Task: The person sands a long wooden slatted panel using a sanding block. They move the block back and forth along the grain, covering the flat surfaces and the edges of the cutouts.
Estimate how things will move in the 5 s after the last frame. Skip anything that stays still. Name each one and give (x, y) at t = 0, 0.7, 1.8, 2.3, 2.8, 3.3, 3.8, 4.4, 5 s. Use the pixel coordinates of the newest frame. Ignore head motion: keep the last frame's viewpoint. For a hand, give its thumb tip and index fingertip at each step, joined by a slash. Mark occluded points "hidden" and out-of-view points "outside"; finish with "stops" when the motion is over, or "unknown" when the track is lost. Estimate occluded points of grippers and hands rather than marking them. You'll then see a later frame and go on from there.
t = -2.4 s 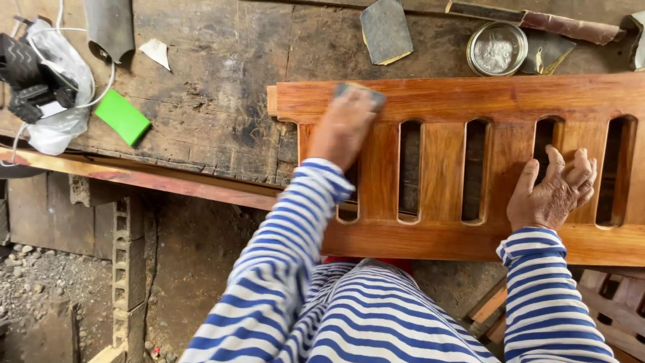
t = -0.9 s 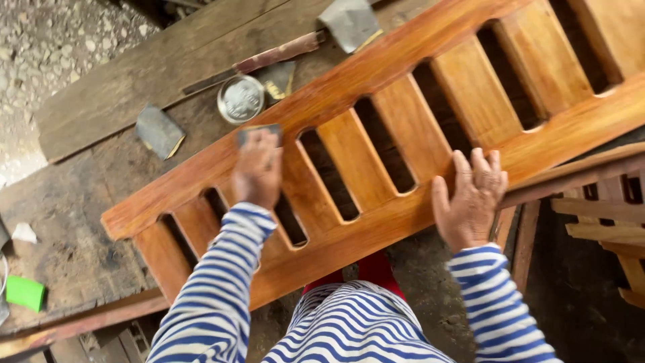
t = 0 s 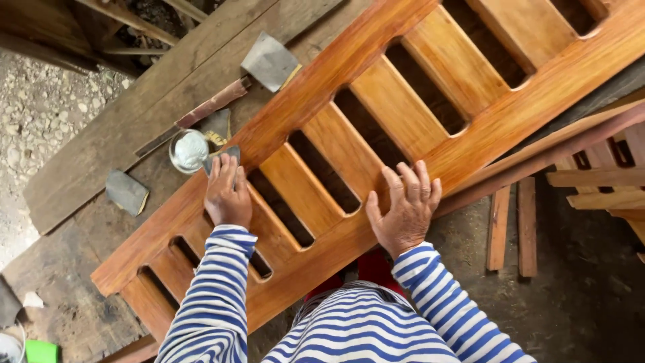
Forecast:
small gray sanding block: (223, 160) (403, 8) (344, 66) (122, 231) (136, 214) (136, 214) (133, 215) (139, 214) (235, 169)
gray sandpaper piece with yellow edge: (270, 63) (270, 63) (270, 63) (270, 63) (270, 63) (179, 76) (177, 114) (175, 165) (175, 165)
left hand: (243, 167)/(236, 156) (414, 16)/(410, 16) (345, 92)/(348, 68) (137, 237)/(125, 229) (151, 219)/(139, 210) (153, 217)/(141, 208) (149, 218)/(138, 210) (151, 217)/(147, 209) (250, 183)/(249, 173)
right hand: (373, 197)/(384, 170) (374, 192)/(381, 174) (377, 197)/(380, 178) (360, 179)/(354, 168) (185, 104)/(151, 95) (165, 84)/(162, 77) (110, 120)/(98, 114) (238, 175)/(221, 163) (365, 191)/(373, 165)

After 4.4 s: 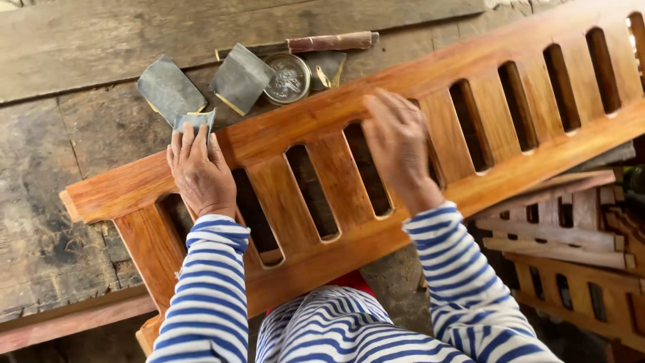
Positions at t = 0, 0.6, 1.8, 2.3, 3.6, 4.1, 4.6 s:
small gray sanding block: (195, 127) (330, 118) (305, 157) (243, 258) (254, 281) (239, 270) (221, 220)
left hand: (212, 136)/(204, 126) (338, 138)/(343, 127) (304, 178)/(307, 154) (264, 272)/(256, 250) (275, 287)/(265, 272) (256, 277)/(249, 262) (242, 224)/(231, 211)
right hand: (369, 121)/(367, 101) (449, 179)/(467, 157) (456, 179)/(466, 158) (455, 179)/(466, 159) (459, 180)/(469, 159) stops

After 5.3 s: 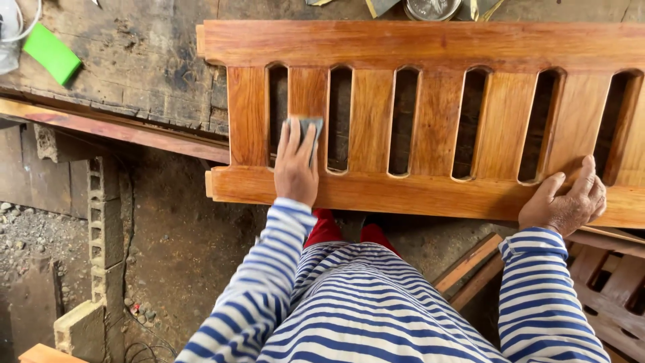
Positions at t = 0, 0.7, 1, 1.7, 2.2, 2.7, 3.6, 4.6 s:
small gray sanding block: (303, 129) (314, 165) (321, 102) (316, 79) (320, 185) (360, 100) (377, 137) (367, 144)
left hand: (310, 147)/(311, 125) (325, 183)/(327, 166) (333, 120)/(334, 107) (326, 95)/(329, 83) (323, 199)/(325, 183) (363, 119)/(369, 100) (380, 157)/(387, 140) (367, 160)/(376, 144)

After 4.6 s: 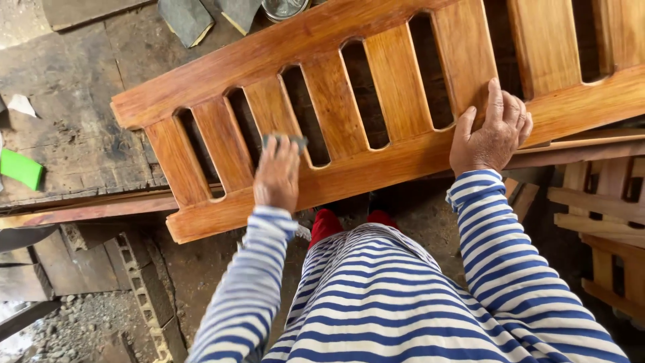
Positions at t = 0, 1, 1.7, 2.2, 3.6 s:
small gray sanding block: (284, 145) (190, 200) (190, 204) (164, 136) (159, 138)
left hand: (291, 159)/(292, 142) (204, 213)/(199, 196) (203, 216)/(199, 201) (184, 146)/(172, 131) (179, 149)/(167, 133)
right hand: (472, 110)/(494, 80) (452, 110)/(483, 87) (349, 131)/(378, 104) (283, 177)/(283, 144) (266, 91)/(269, 43)

